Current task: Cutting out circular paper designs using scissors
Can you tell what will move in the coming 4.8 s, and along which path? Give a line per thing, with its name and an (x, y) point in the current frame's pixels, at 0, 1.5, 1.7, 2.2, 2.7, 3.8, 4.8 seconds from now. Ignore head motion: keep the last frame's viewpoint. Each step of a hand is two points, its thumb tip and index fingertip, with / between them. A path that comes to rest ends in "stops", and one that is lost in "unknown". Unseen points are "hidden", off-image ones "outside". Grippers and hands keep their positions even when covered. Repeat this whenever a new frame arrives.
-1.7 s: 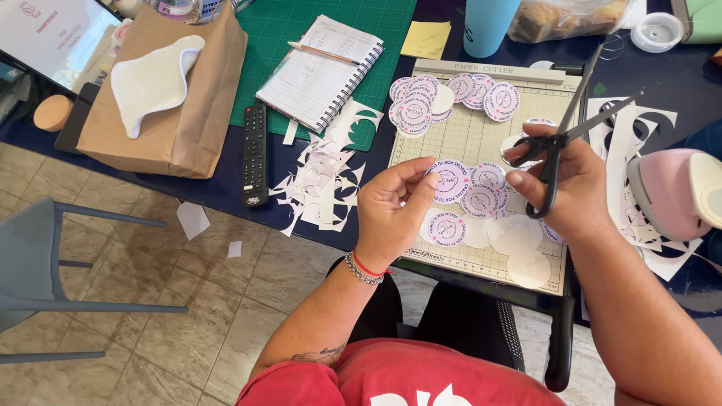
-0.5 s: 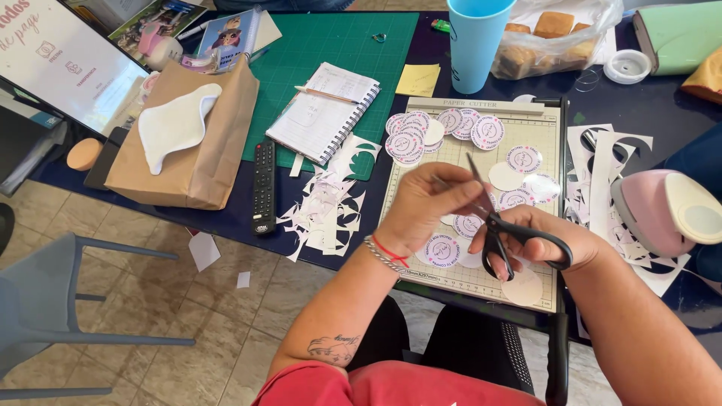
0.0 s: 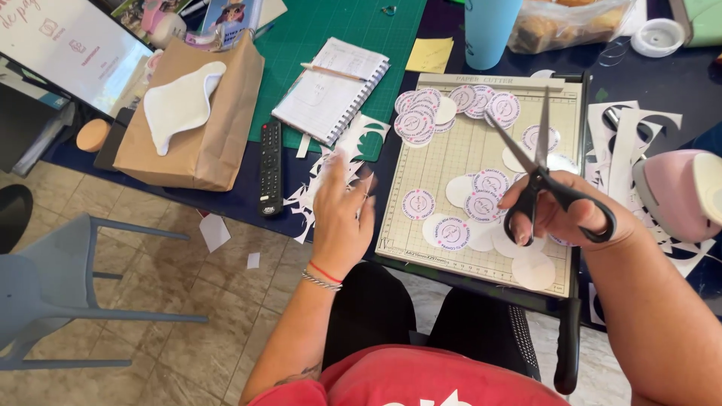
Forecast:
black-handled scissors: (538, 175) (502, 188) (500, 187) (497, 189) (495, 187) (492, 190) (488, 194)
round printed paper sticker: (419, 204) (474, 182) (471, 182) (465, 184) (465, 184) (460, 188) (455, 193)
left hand: (368, 199)/(374, 180) (480, 191)/(466, 192) (478, 191)/(464, 194) (471, 193)/(459, 195) (471, 193)/(458, 197) (464, 197)/(454, 197) (458, 202)/(448, 200)
right hand: (585, 211)/(503, 205) (489, 237)/(490, 213) (491, 238)/(492, 211) (491, 237)/(492, 211) (489, 236)/(494, 212) (488, 236)/(491, 206) (488, 238)/(489, 208)

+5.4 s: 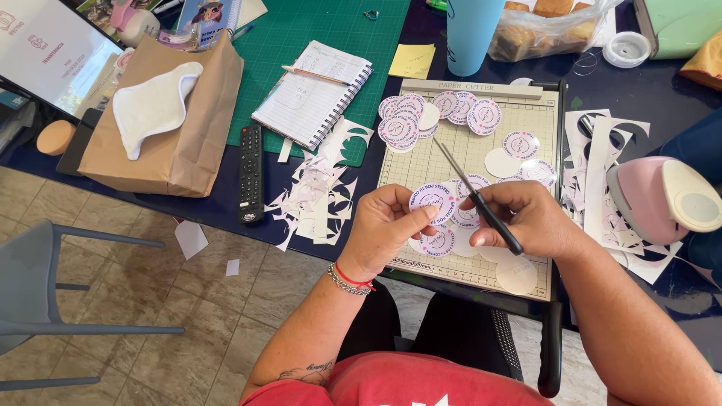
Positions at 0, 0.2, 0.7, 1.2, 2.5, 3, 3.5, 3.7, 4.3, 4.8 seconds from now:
round printed paper sticker: (432, 203) (431, 198) (443, 194) (447, 197) (445, 198) (440, 199) (438, 200) (437, 200) (432, 202) (429, 198)
left hand: (437, 213)/(427, 210) (437, 207)/(428, 205) (440, 205)/(432, 186) (445, 203)/(434, 178) (442, 201)/(432, 182) (437, 201)/(427, 179) (434, 201)/(426, 179) (433, 201)/(426, 179) (429, 200)/(414, 177) (425, 201)/(416, 186)
right hand: (469, 245)/(472, 213) (468, 243)/(472, 212) (465, 248)/(463, 226) (465, 247)/(467, 222) (468, 245)/(470, 217) (465, 245)/(469, 217) (466, 247)/(467, 215) (466, 246)/(468, 215) (466, 246)/(467, 215) (469, 237)/(472, 206)

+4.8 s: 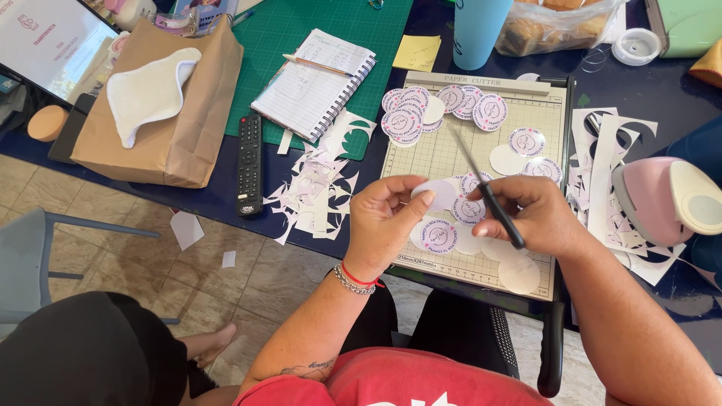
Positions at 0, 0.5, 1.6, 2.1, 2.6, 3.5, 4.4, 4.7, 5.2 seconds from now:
black-handled scissors: (483, 186) (498, 175) (504, 187) (504, 210) (507, 191) (478, 198) (471, 205) stops
round printed paper sticker: (434, 194) (434, 198) (487, 114) stops
round printed paper sticker: (438, 236) (438, 236) (438, 236) (438, 236) (435, 238) (437, 211) (440, 205) stops
left hand: (430, 196)/(422, 182) (428, 213)/(436, 219) (489, 186)/(487, 128) (400, 162)/(401, 156) (444, 259)/(436, 222) (439, 210)/(441, 201) (447, 199)/(447, 193) stops
right hand: (474, 234)/(478, 202) (476, 219)/(484, 187) (531, 226)/(482, 216) (553, 245)/(481, 245) (545, 228)/(477, 218) (480, 244)/(464, 208) (475, 252)/(477, 234) (473, 252)/(479, 232) (475, 252)/(471, 226)

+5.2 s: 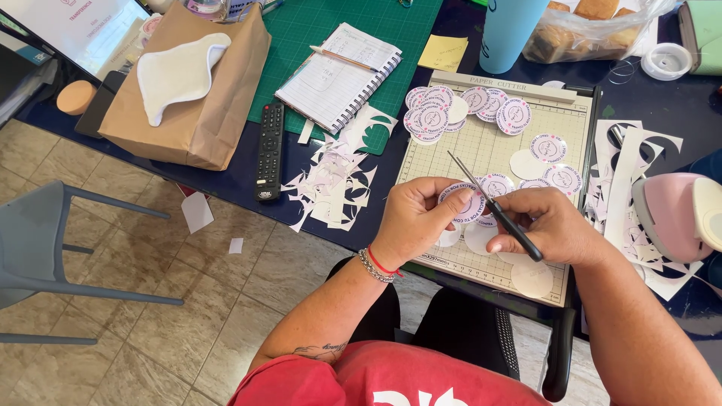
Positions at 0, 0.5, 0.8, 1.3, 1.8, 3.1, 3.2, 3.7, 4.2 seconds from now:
round printed paper sticker: (461, 202) (459, 203) (456, 205) (459, 197) (459, 194) (470, 190) stops
left hand: (469, 196)/(469, 191) (465, 199)/(466, 193) (464, 200)/(464, 195) (460, 196)/(462, 190) (460, 186)/(447, 147) (469, 182)/(465, 169) stops
right hand: (492, 251)/(490, 226) (493, 253)/(482, 216) (490, 255)/(481, 219) (492, 245)/(484, 209) (485, 241)/(486, 203) (486, 241)/(493, 215) stops

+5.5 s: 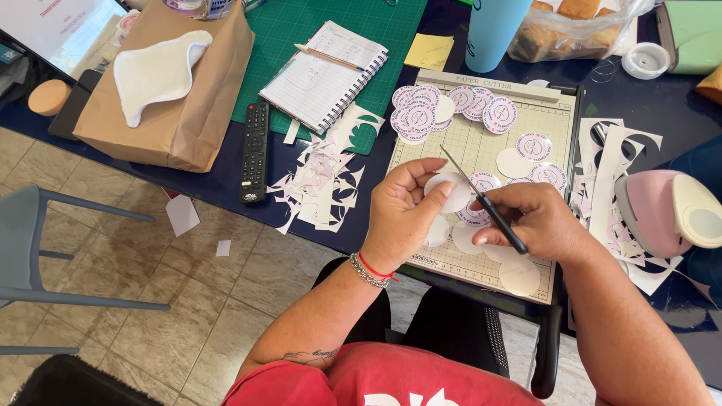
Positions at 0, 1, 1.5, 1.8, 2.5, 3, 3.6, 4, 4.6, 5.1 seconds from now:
black-handled scissors: (481, 196) (545, 159) (538, 170) (503, 187) (483, 202) stops
round printed paper sticker: (447, 192) (483, 194) (474, 202) (459, 198) (456, 201) (453, 201) (452, 202) (447, 203) (447, 196) (451, 197)
left hand: (449, 185)/(442, 162) (424, 186)/(440, 172) (479, 207)/(475, 199) (462, 194)/(462, 190) (458, 197)/(459, 200) (452, 196)/(452, 200) (453, 197)/(453, 201) (451, 198)/(450, 201) (449, 193)/(451, 192) (454, 196)/(455, 194)
right hand: (475, 243)/(481, 211) (500, 199)/(513, 170) (493, 207)/(506, 174) (488, 236)/(482, 199) (478, 253)/(476, 221) (478, 251)/(475, 216) (475, 251)/(476, 216) (475, 254)/(476, 219) (477, 256)/(478, 226) (474, 253)/(475, 220)

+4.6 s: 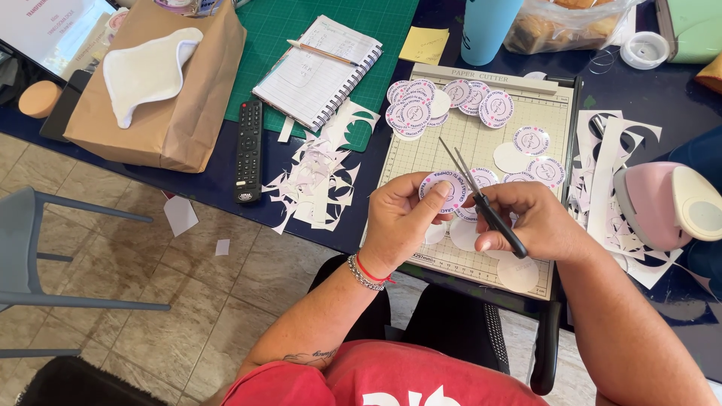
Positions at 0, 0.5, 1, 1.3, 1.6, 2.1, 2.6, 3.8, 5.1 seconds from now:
black-handled scissors: (477, 196) (478, 197) (477, 197) (477, 197) (477, 196) (477, 197) (484, 190) (541, 143) (483, 192)
round printed paper sticker: (433, 231) (433, 231) (433, 231) (433, 231) (433, 231) (433, 231) (433, 231) (421, 244) (451, 187)
left hand: (445, 188)/(448, 187) (451, 192)/(452, 189) (450, 193)/(450, 193) (450, 194)/(450, 192) (450, 193)/(449, 191) (449, 193)/(448, 191) (448, 192)/(447, 188) (425, 264)/(428, 249) (451, 185)/(450, 179)
right hand: (475, 251)/(476, 221) (472, 249)/(472, 215) (473, 248)/(475, 216) (474, 247)/(477, 214) (476, 247)/(479, 213) (475, 247)/(476, 212) (478, 240)/(480, 205) (510, 181)/(515, 154) (470, 244)/(472, 222)

